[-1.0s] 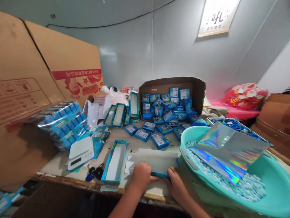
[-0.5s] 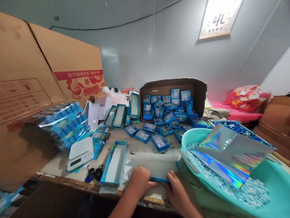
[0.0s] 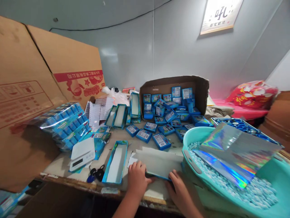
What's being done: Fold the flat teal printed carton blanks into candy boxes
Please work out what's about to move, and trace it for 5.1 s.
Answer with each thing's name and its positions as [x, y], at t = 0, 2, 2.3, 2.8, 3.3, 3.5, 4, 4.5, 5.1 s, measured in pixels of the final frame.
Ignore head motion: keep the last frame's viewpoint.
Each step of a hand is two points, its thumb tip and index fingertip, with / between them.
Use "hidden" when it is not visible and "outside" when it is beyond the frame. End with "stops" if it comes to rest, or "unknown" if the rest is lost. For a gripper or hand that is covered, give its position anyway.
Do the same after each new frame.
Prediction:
teal printed carton: [156, 166] [143, 181] [147, 186] [163, 170] [164, 175] [164, 175] [164, 178] [165, 178] [162, 179]
left hand: [154, 175]/[147, 172] [140, 171]/[145, 159] [139, 168]/[144, 165] [133, 171]/[135, 164] [151, 173]/[152, 175] [151, 171]/[150, 172] [148, 175]/[146, 177] [150, 180]/[150, 184] [157, 208]/[149, 188]
right hand: [168, 180]/[168, 183] [170, 190]/[169, 168] [162, 205]/[157, 202] [172, 186]/[163, 185] [169, 187]/[158, 170] [162, 180]/[157, 169] [158, 178]/[156, 174] [157, 189]/[156, 188] [154, 193]/[158, 187]

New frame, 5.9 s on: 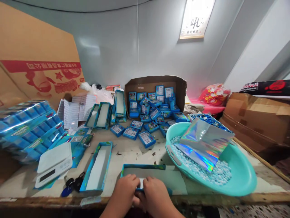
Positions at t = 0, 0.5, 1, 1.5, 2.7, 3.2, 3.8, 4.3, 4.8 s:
left hand: [141, 195]/[137, 190] [142, 191]/[137, 190] [149, 194]/[146, 187] [144, 190]/[146, 188] [142, 189]/[145, 188] [147, 193]/[148, 185] [149, 189]/[146, 187] stops
right hand: [140, 191]/[143, 190] [158, 196]/[157, 188] [159, 189]/[155, 186] [161, 189]/[153, 188] [156, 189]/[152, 187] [150, 194]/[147, 187] [150, 187]/[150, 190] stops

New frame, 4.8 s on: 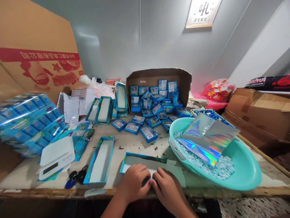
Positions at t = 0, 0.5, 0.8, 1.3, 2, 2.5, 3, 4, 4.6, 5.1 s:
teal printed carton: [150, 167] [149, 167] [149, 167] [149, 167] [149, 167] [149, 167] [149, 167] [149, 167] [149, 167] [143, 162]
left hand: [150, 181]/[149, 180] [150, 181]/[148, 180] [151, 181]/[148, 180] [150, 182]/[149, 180] [150, 182]/[149, 180] [150, 182]/[148, 180] [150, 181]/[148, 180] [150, 181]/[148, 180] [149, 181]/[148, 180] [137, 170]/[138, 174]
right hand: [152, 179]/[154, 184] [152, 180]/[154, 184] [152, 179]/[154, 185] [151, 179]/[154, 185] [152, 179]/[154, 185] [152, 179]/[155, 185] [151, 179]/[155, 185] [152, 179]/[155, 185] [151, 179]/[155, 185] [172, 186]/[174, 176]

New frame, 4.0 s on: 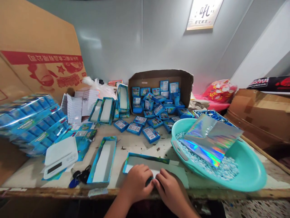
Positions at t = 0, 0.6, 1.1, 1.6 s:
teal printed carton: [152, 167] [152, 167] [146, 162] [165, 191]
left hand: [153, 182]/[151, 180] [152, 182]/[151, 180] [140, 170]/[141, 174] [151, 200]/[145, 166]
right hand: [155, 179]/[158, 185] [154, 179]/[158, 185] [175, 186]/[178, 176] [178, 187]/[180, 157]

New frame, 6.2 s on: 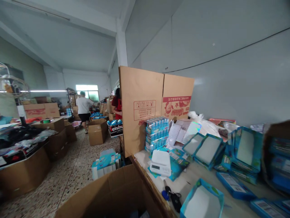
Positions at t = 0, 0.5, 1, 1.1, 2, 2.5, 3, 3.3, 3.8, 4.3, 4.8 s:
teal printed carton: hidden outside outside outside [214, 200] [218, 204] [218, 199] [225, 204] [223, 208] [220, 205] [217, 203]
teal printed carton: [203, 202] [203, 202] [203, 202] [203, 202] outside hidden hidden hidden hidden hidden hidden

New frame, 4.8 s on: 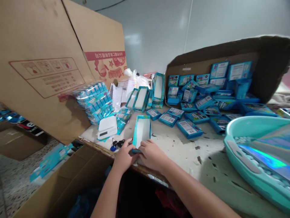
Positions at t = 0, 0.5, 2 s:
teal printed carton: [142, 133] [144, 134] [136, 129]
teal printed carton: hidden [144, 152] [140, 136]
left hand: [138, 153]/[138, 151] [140, 153]/[137, 139] [136, 143]/[134, 138]
right hand: [140, 154]/[140, 155] [152, 129]/[148, 128] [147, 132]/[147, 141]

